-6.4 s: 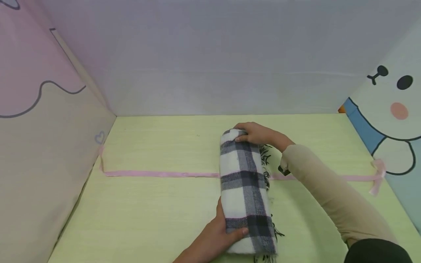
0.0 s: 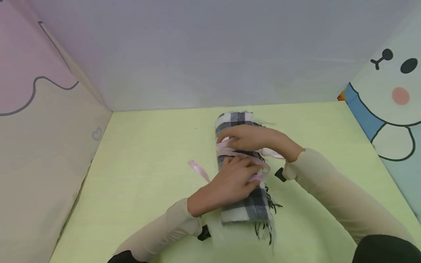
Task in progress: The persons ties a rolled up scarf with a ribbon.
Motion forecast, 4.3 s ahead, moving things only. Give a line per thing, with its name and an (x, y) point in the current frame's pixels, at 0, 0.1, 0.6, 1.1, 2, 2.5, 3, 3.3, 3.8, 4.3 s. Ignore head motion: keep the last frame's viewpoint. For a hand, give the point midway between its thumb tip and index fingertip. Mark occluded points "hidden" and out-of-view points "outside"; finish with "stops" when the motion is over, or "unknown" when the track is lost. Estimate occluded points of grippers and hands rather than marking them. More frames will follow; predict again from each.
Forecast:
pink satin ribbon: hidden (239, 155) (250, 154) (241, 149) (237, 144) stops

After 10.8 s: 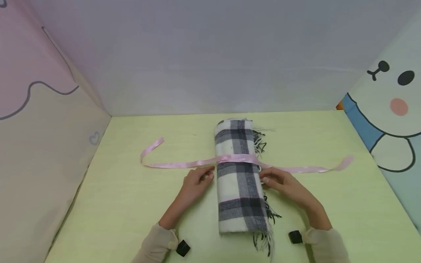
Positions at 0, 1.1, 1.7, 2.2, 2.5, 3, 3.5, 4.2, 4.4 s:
left hand: (213, 172) (210, 166) (200, 160) (194, 153) (194, 155) (196, 152) (196, 150) (199, 143) (201, 142)
right hand: (260, 179) (260, 171) (266, 165) (273, 157) (271, 157) (270, 151) (268, 155) (268, 147) (265, 145)

